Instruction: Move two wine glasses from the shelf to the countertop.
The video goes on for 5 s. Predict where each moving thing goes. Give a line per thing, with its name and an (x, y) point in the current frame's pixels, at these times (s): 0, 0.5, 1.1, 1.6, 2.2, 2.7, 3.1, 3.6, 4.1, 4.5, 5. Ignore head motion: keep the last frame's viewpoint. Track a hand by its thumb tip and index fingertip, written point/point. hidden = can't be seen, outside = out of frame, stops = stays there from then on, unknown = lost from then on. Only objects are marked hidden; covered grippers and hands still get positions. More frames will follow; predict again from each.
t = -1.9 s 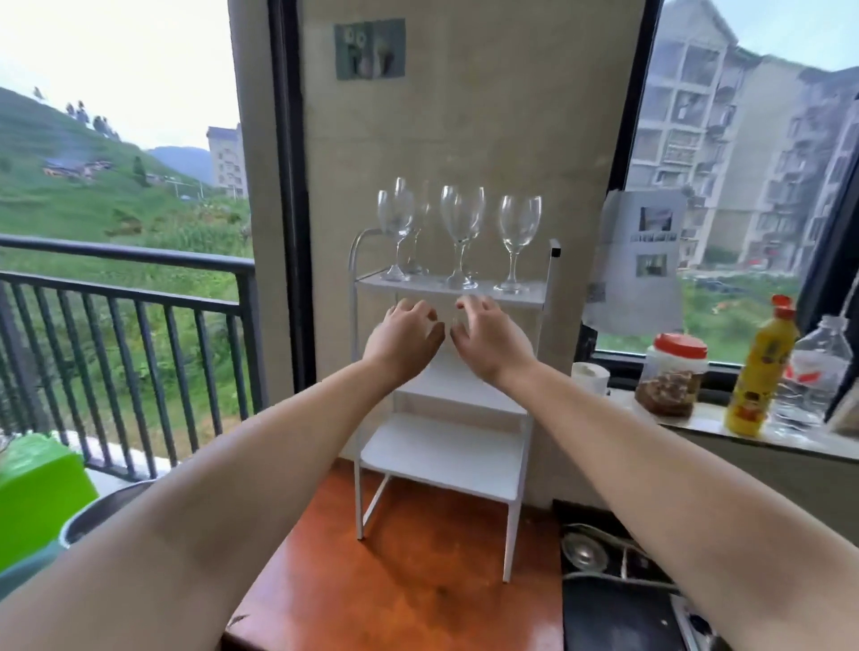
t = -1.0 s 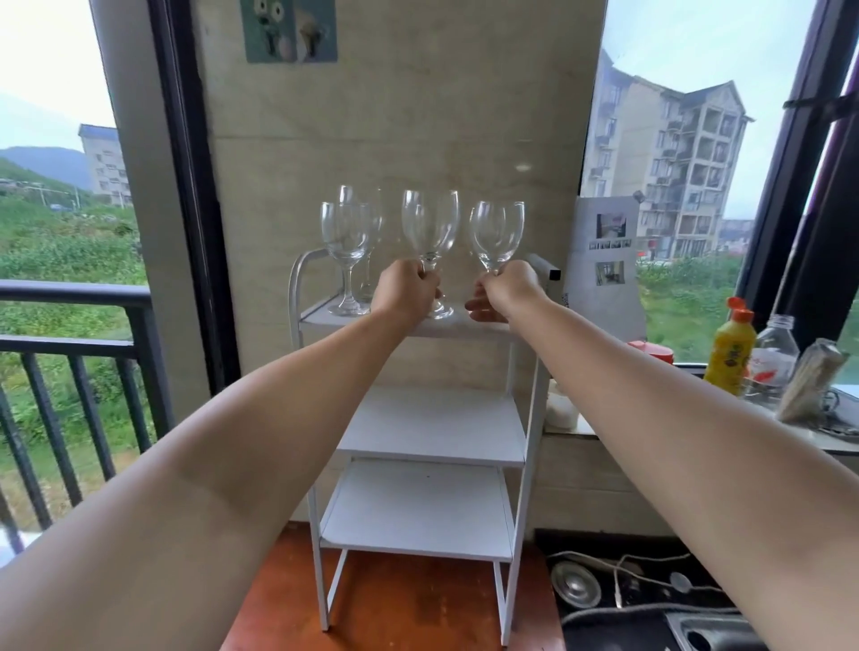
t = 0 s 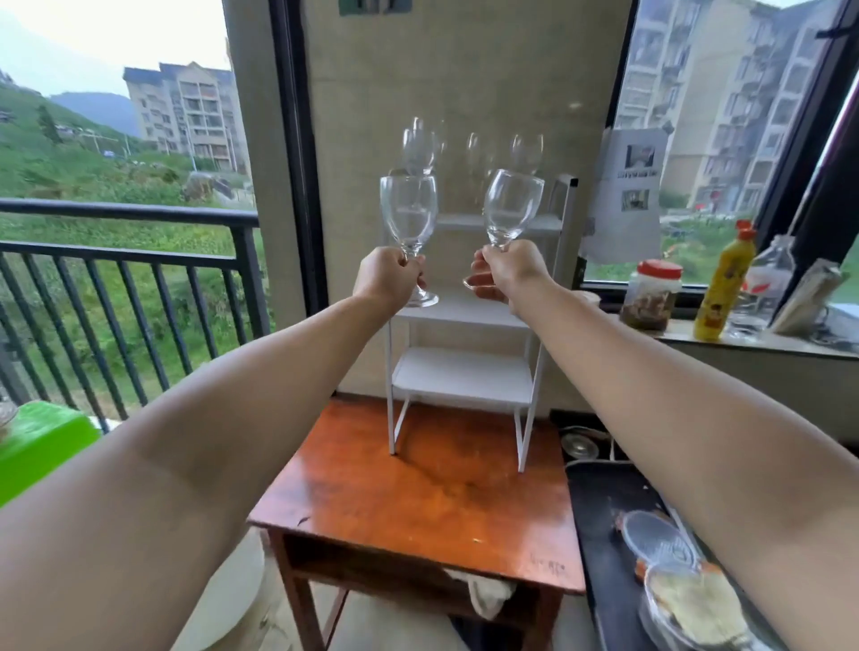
large clear wine glass: (409, 221) (401, 402) outside outside hidden hidden hidden hidden hidden hidden hidden
small clear wine glass: (509, 216) (541, 410) outside hidden hidden hidden hidden hidden hidden hidden hidden
left hand: (416, 256)/(421, 284) (416, 435)/(416, 469) outside outside unknown
right hand: (489, 251)/(476, 260) (518, 442)/(503, 449) outside unknown

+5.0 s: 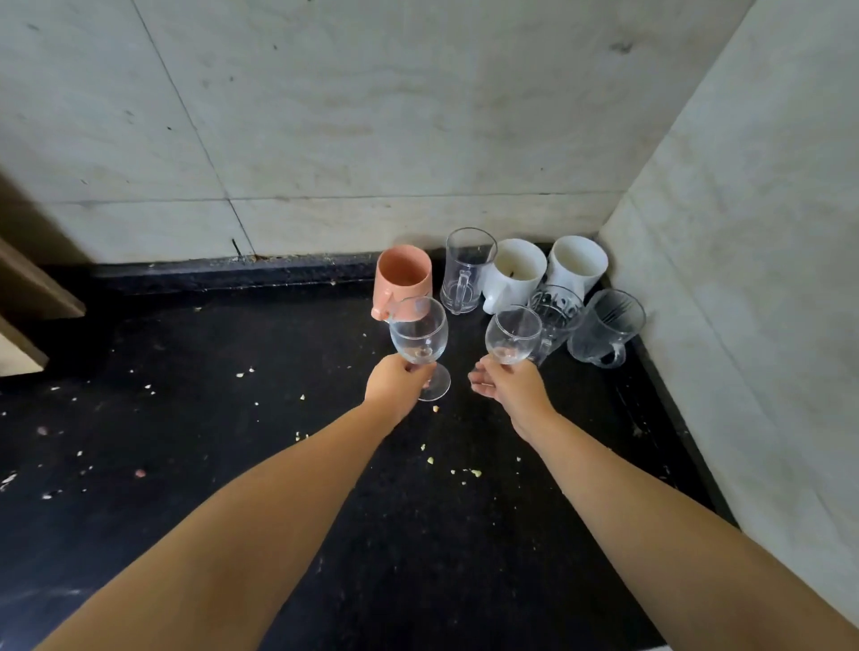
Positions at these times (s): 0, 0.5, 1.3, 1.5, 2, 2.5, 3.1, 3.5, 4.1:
small clear wine glass: (511, 340) (487, 331) (482, 333) (481, 333) (481, 333) (481, 333) hidden hidden hidden
left hand: (431, 364)/(426, 377) (434, 349)/(432, 364) (421, 358)/(422, 349) (424, 358)/(418, 344) (405, 312)/(401, 288) (420, 304)/(412, 275) (280, 498)/(244, 467) outside unknown
right hand: (485, 361)/(479, 362) (464, 350)/(460, 344) (466, 359)/(479, 335) (473, 362)/(496, 331) (539, 324)/(541, 294) (510, 323)/(499, 287) (384, 426)/(361, 398) outside unknown

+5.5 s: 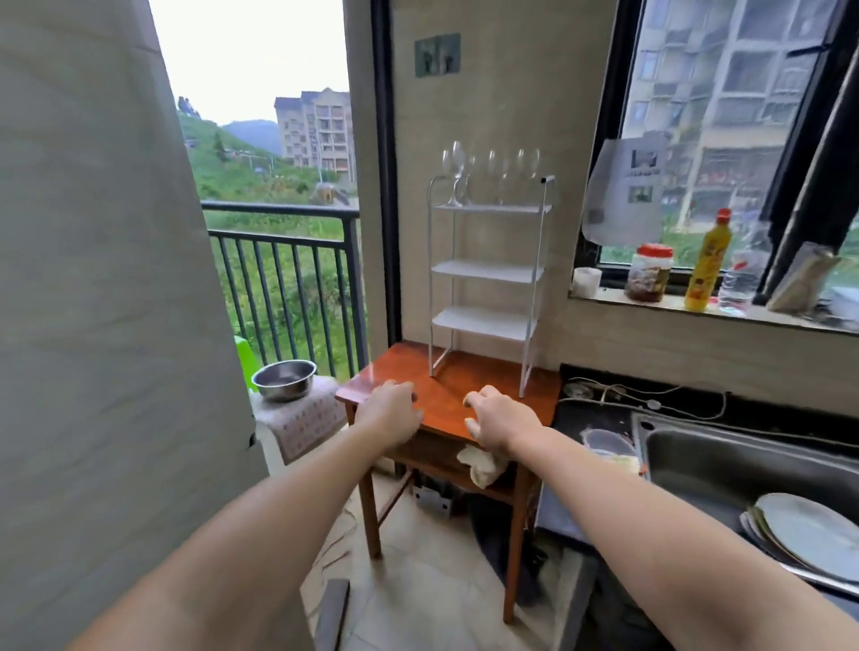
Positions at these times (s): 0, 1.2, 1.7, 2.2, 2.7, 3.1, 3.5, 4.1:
small clear wine glass: (452, 169) (452, 169) (454, 170) (457, 163) (441, 164) (439, 189) (427, 270) (515, 402)
small clear wine glass: (528, 169) (528, 169) (532, 169) (534, 162) (503, 149) (489, 183) (481, 273) (593, 440)
left hand: (419, 406)/(414, 399) (454, 197)/(450, 195) (457, 193)/(461, 191) (457, 184)/(462, 185) (447, 186)/(452, 185) (446, 214)/(447, 215) (436, 295)/(434, 295) (515, 440)/(516, 437)
right hand: (465, 416)/(465, 401) (496, 193)/(496, 200) (521, 194)/(519, 192) (525, 185)/(521, 181) (492, 174)/(486, 175) (479, 205)/(471, 209) (469, 293)/(460, 293) (567, 453)/(563, 453)

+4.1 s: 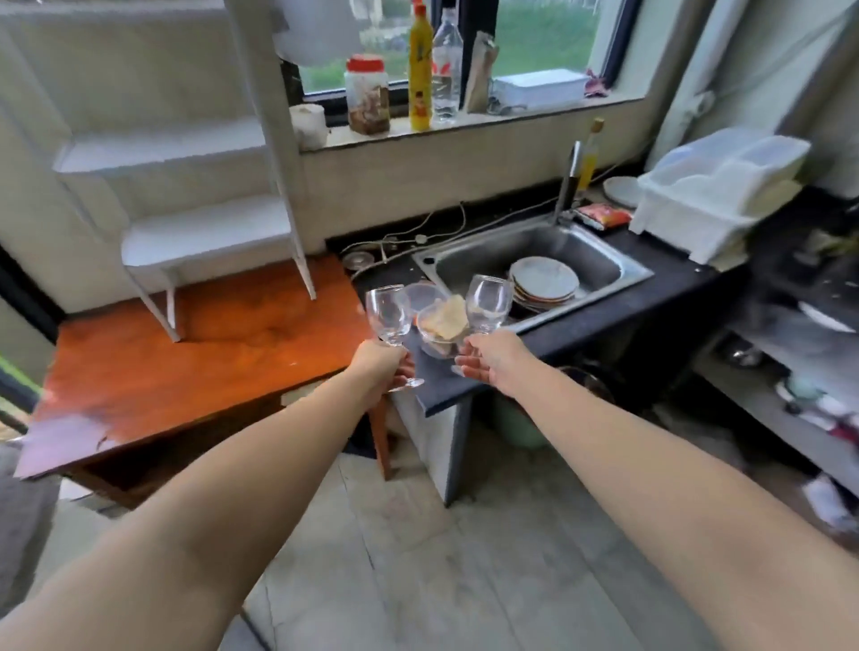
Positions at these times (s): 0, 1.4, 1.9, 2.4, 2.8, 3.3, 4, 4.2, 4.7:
small clear wine glass: (389, 319) outside outside outside outside outside outside outside outside
small clear wine glass: (487, 310) outside outside outside outside outside outside outside outside
left hand: (402, 358)/(407, 356) outside outside outside outside outside outside outside outside
right hand: (464, 337)/(459, 340) outside outside outside outside outside outside outside outside

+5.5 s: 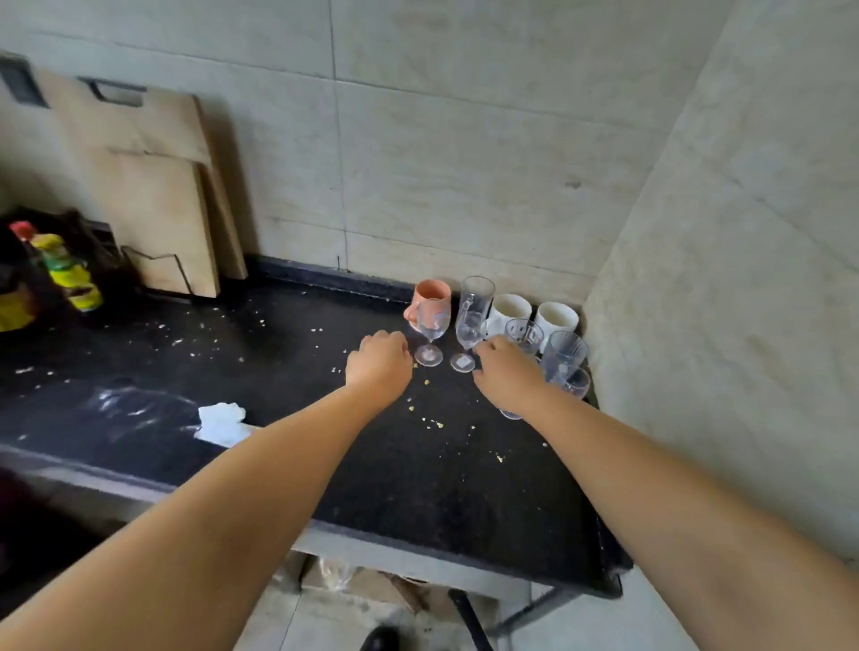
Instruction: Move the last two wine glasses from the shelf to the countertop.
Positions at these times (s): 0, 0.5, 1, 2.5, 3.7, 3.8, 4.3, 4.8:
left hand: (402, 349)/(400, 348) (1, 631)/(20, 617) unknown
right hand: (477, 367)/(478, 348) (188, 536)/(180, 509) unknown

